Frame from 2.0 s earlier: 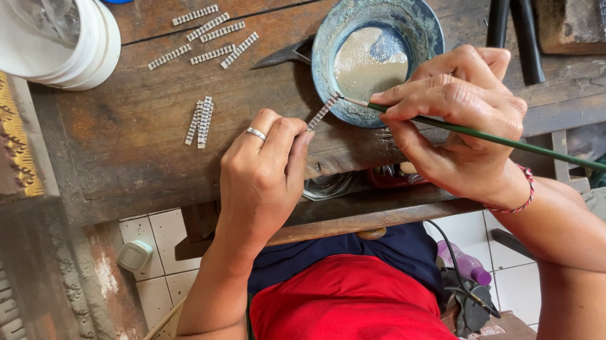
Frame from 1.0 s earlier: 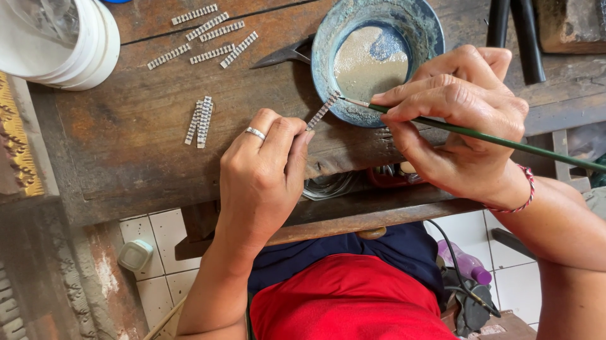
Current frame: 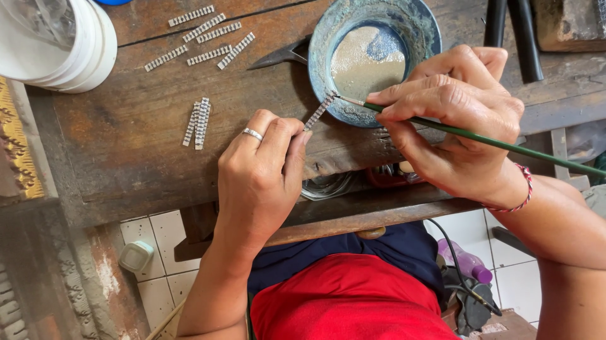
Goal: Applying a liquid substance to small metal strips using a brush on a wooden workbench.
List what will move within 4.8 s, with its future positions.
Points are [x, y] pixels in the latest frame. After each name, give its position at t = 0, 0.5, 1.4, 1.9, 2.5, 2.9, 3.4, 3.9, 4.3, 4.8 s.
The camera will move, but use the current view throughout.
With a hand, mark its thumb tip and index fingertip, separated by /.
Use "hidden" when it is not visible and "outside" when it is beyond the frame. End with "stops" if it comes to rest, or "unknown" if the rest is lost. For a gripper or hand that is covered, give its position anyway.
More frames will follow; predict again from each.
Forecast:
green-handled paintbrush: [471, 135] [471, 136] [533, 13] [511, 23] [508, 30] [491, 89] [468, 157] [471, 157] [488, 82] [496, 48]
left hand: [298, 127]/[297, 138] [299, 128]/[298, 137] [305, 130]/[304, 137] [304, 131]/[305, 137] [303, 129]/[302, 134] [302, 127]/[302, 134] [305, 126]/[302, 134] [305, 127]/[303, 135] [307, 125]/[305, 129] [302, 125]/[303, 128]
right hand: [384, 102]/[386, 117] [387, 102]/[388, 118] [463, 21]/outside [428, 25]/[455, 23] [425, 31]/[451, 32] [420, 82]/[437, 90] [386, 121]/[388, 126] [391, 119]/[391, 128] [435, 78]/[491, 52] [462, 39]/[480, 38]

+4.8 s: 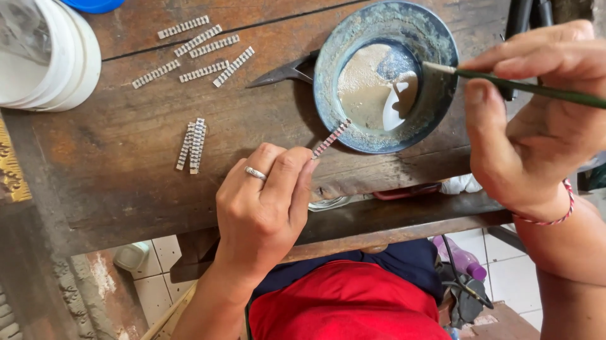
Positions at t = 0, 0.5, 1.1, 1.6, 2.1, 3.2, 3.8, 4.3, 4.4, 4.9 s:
green-handled paintbrush: [526, 87] [517, 81] [512, 76] [509, 80] [520, 51] [505, 106] [467, 211] [460, 208] stops
right hand: [487, 74]/[508, 74] [456, 59]/[473, 75] [455, 59]/[475, 68] [453, 63]/[472, 74] [474, 52]/[513, 48] [445, 108]/[475, 102] [396, 160]/[408, 178] [399, 155]/[401, 175] stops

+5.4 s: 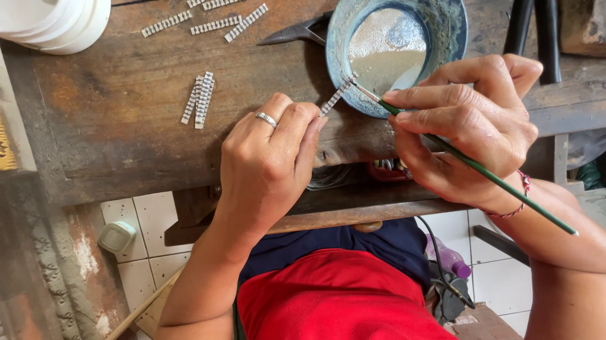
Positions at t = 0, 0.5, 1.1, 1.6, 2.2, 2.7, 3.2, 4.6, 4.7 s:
green-handled paintbrush: [460, 156] [462, 156] [477, 153] [526, 74] [526, 39] [527, 6] outside outside outside
right hand: [403, 106]/[402, 123] [400, 115]/[404, 125] [410, 110]/[417, 119] [477, 26]/[481, 10] unknown

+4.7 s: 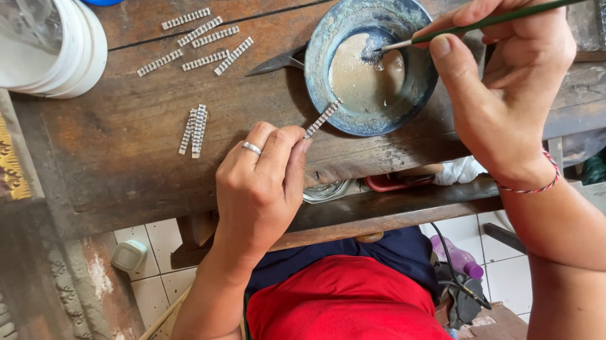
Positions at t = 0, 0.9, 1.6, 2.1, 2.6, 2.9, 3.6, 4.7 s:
green-handled paintbrush: [488, 23] [475, 116] [470, 120] [466, 120] [467, 121] [468, 123] [474, 108] [469, 111]
right hand: [438, 30]/[469, 22] [395, 108]/[408, 112] [393, 109]/[401, 117] [391, 108]/[398, 116] [391, 107]/[397, 116] [389, 107]/[397, 118] [402, 99]/[411, 110] [395, 100]/[403, 108]

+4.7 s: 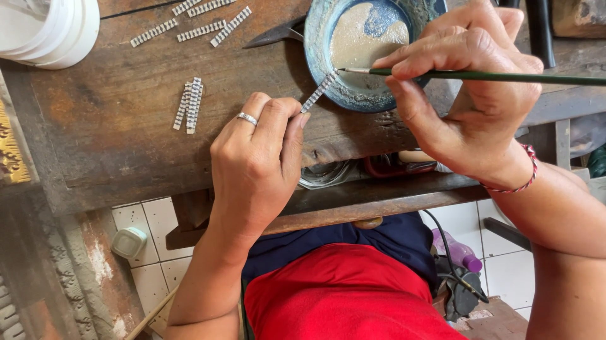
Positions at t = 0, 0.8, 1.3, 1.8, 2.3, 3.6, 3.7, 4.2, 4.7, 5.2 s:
green-handled paintbrush: [475, 76] [523, 5] [508, 10] [506, 7] [483, 78] [467, 117] [467, 117] [484, 85] [501, 20] [499, 25]
right hand: [397, 66]/[405, 74] [461, 5]/[486, 2] [430, 4]/[443, 14] [431, 6]/[448, 9] [414, 69]/[424, 76] [382, 83]/[385, 97] [382, 83]/[385, 96] [412, 66]/[436, 64] [431, 15]/[446, 21] [435, 17]/[455, 22]

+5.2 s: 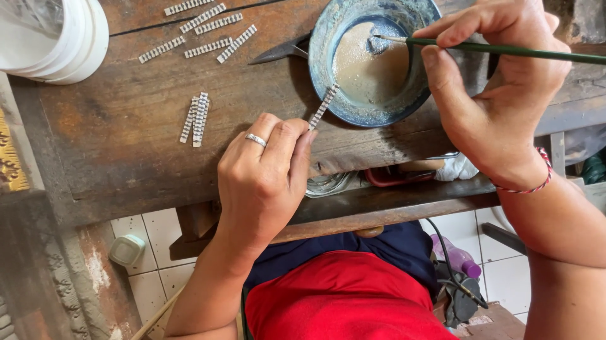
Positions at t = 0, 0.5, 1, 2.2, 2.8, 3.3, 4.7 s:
green-handled paintbrush: [494, 49] [472, 153] [456, 165] [508, 59] [524, 39] [526, 29] [513, 40]
right hand: [434, 40]/[452, 45] [394, 117]/[400, 124] [387, 127]/[385, 133] [455, 64]/[515, 14] [500, 39]/[558, 23] [443, 27]/[455, 31] [428, 22]/[441, 39]

